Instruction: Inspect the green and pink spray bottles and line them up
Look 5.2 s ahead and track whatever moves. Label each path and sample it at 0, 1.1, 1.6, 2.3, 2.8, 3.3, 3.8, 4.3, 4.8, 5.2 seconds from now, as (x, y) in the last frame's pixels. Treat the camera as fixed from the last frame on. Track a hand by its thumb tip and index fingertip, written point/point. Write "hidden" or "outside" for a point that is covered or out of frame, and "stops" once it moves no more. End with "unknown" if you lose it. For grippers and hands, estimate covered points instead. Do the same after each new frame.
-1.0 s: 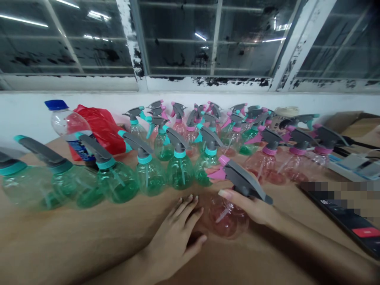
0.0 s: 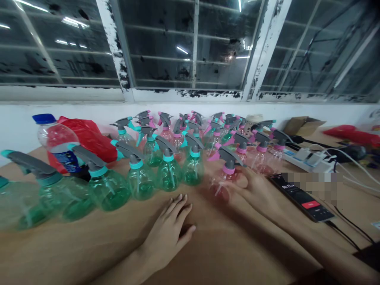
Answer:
pink spray bottle with grey head: (226, 177) (215, 158) stops
pink spray bottle with grey head: (240, 154) (240, 154) (238, 156) (243, 201) (226, 219) (235, 219) (229, 211) (235, 197) stops
left hand: (193, 226)/(192, 207) (193, 226)/(193, 206) (193, 223)/(194, 204) (232, 242)/(219, 195) (227, 259)/(216, 205) (215, 268)/(205, 206) (212, 250)/(205, 210) (210, 238)/(205, 210) (210, 234)/(207, 209) (210, 234)/(207, 210)
right hand: (224, 181)/(228, 169) (230, 158)/(231, 154) (234, 158)/(243, 152) (233, 219)/(247, 196) (219, 217)/(215, 183) (220, 198)/(214, 194) (219, 191)/(213, 185) (225, 179)/(223, 179) (224, 180)/(226, 179) (225, 178)/(228, 180)

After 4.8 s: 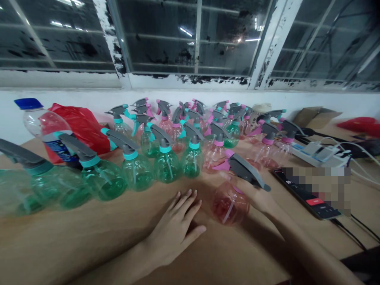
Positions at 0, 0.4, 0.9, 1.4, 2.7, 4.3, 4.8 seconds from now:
left hand: (205, 228)/(204, 202) (205, 228)/(204, 203) (203, 227)/(203, 203) (202, 226)/(202, 202) (200, 223)/(203, 202) stops
right hand: (223, 175)/(225, 173) (224, 172)/(227, 175) (223, 175)/(229, 176) (222, 175)/(232, 177) (224, 179)/(223, 184) unknown

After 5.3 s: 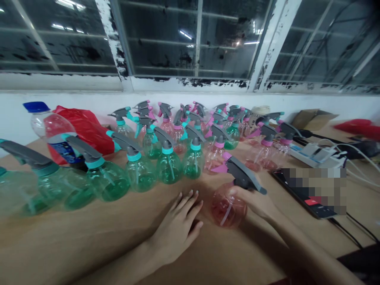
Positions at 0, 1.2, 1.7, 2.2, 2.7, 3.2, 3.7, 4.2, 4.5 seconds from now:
pink spray bottle with grey head: (232, 196) (238, 153) stops
pink spray bottle with grey head: (263, 150) (263, 150) (263, 150) (260, 147) (240, 171) (206, 212) (199, 211) (198, 197) (201, 197)
left hand: (200, 222)/(203, 203) (195, 219)/(203, 199) (199, 215)/(206, 194) unknown
right hand: (222, 187)/(229, 188) (240, 152)/(244, 143) (263, 148)/(261, 146) (264, 141)/(264, 140) unknown

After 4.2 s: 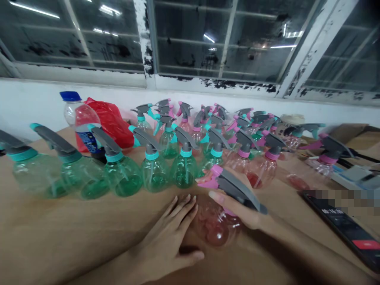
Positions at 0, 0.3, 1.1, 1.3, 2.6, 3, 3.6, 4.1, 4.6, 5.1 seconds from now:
left hand: (202, 258)/(202, 208) (201, 255)/(202, 207) (199, 251)/(201, 210) unknown
right hand: (211, 195)/(213, 192) (213, 191)/(217, 196) (212, 195)/(211, 186) (214, 197)/(208, 183) (212, 196)/(208, 179) (212, 197)/(208, 179) (213, 196)/(207, 185) stops

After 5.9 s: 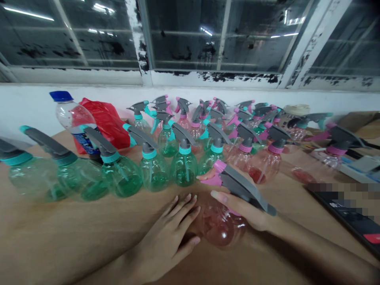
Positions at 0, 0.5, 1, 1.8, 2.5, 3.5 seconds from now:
pink spray bottle with grey head: (229, 212) (229, 213) (228, 210) (315, 179) (297, 151) (297, 156)
pink spray bottle with grey head: (327, 159) (327, 159) (327, 159) (327, 159) (327, 159) (360, 151)
left hand: (198, 238)/(201, 209) (198, 239)/(201, 209) (199, 238)/(203, 209) (215, 225)/(227, 207) (253, 224)/(263, 206) (254, 220)/(266, 204)
right hand: (213, 196)/(207, 184) (214, 196)/(210, 188) (214, 215)/(211, 202) (317, 177)/(316, 175) (297, 146)/(298, 140) (376, 137)/(367, 141)

